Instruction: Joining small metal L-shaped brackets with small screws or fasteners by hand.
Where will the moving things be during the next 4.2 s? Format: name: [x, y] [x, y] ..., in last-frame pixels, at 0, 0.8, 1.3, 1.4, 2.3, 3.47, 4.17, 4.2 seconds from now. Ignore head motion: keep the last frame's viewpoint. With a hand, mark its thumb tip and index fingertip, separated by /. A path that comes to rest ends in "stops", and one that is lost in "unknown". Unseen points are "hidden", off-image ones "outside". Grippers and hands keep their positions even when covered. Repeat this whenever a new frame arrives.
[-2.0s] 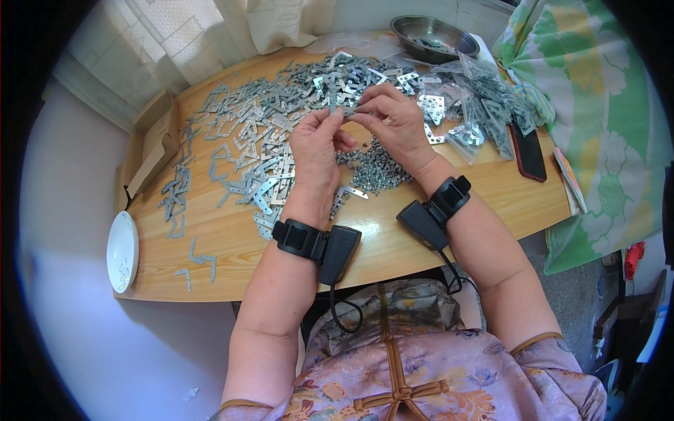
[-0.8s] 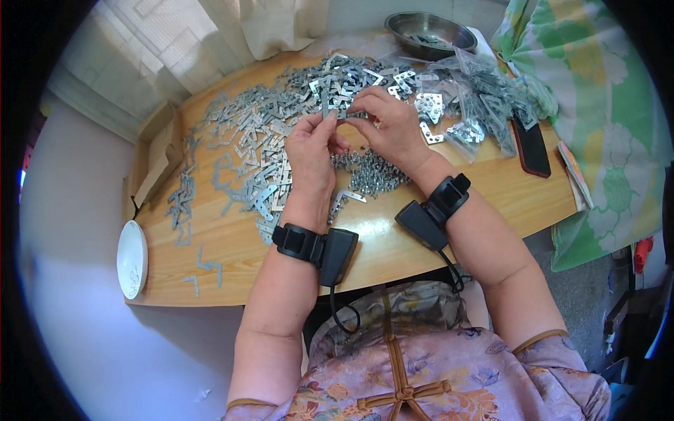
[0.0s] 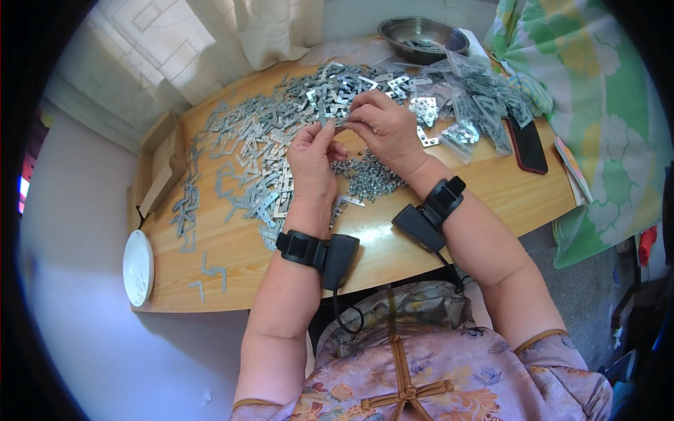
small metal L-shaped bracket: [326, 121] [340, 112] [343, 123] [344, 123] [336, 127] [323, 121] [328, 124] [328, 125]
left hand: [328, 120]/[331, 123] [339, 121]/[339, 122] [338, 127]/[339, 127] [341, 127]/[342, 128] [337, 131]/[339, 133] [322, 122]/[324, 122] stops
right hand: [351, 124]/[358, 118] [353, 113]/[362, 120] [353, 123]/[360, 137] [355, 125]/[361, 139] [349, 124]/[353, 138] [349, 162]/[351, 158] [357, 132]/[356, 128] [358, 130]/[357, 126]

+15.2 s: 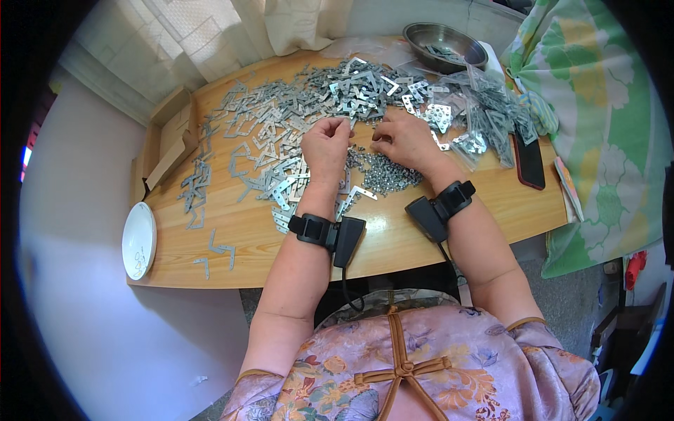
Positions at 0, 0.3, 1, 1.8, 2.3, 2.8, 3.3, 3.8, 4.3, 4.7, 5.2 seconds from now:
small metal L-shaped bracket: hidden hidden hidden [347, 120] [356, 129] [364, 127] [358, 123] stops
left hand: [347, 121]/[348, 122] [342, 123]/[337, 123] [333, 145]/[335, 132] [343, 125]/[340, 112] [351, 136]/[349, 124] [360, 128]/[362, 126] [353, 122]/[356, 119] [355, 122]/[357, 120] [358, 123]/[360, 120] [358, 122]/[360, 119] [353, 121]/[356, 117]
right hand: [378, 143]/[381, 136] [378, 144]/[382, 140] [375, 133]/[375, 129] [372, 128]/[373, 123] [368, 130]/[368, 128] [374, 125]/[371, 121] stops

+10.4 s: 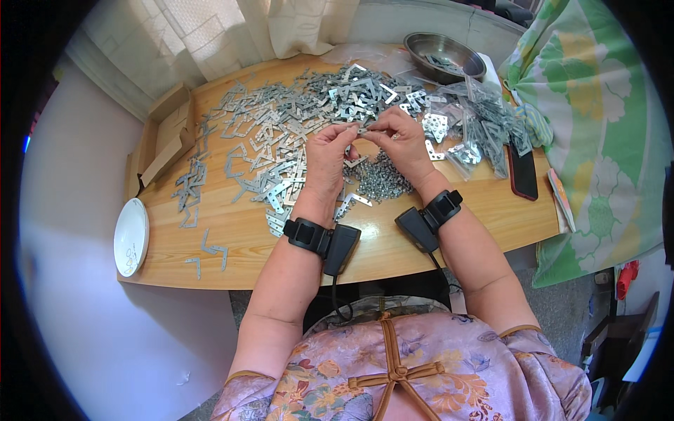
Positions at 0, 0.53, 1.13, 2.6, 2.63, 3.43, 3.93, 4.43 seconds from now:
right hand: [369, 136]/[376, 132] [378, 125]/[376, 119] [372, 131]/[375, 126] stops

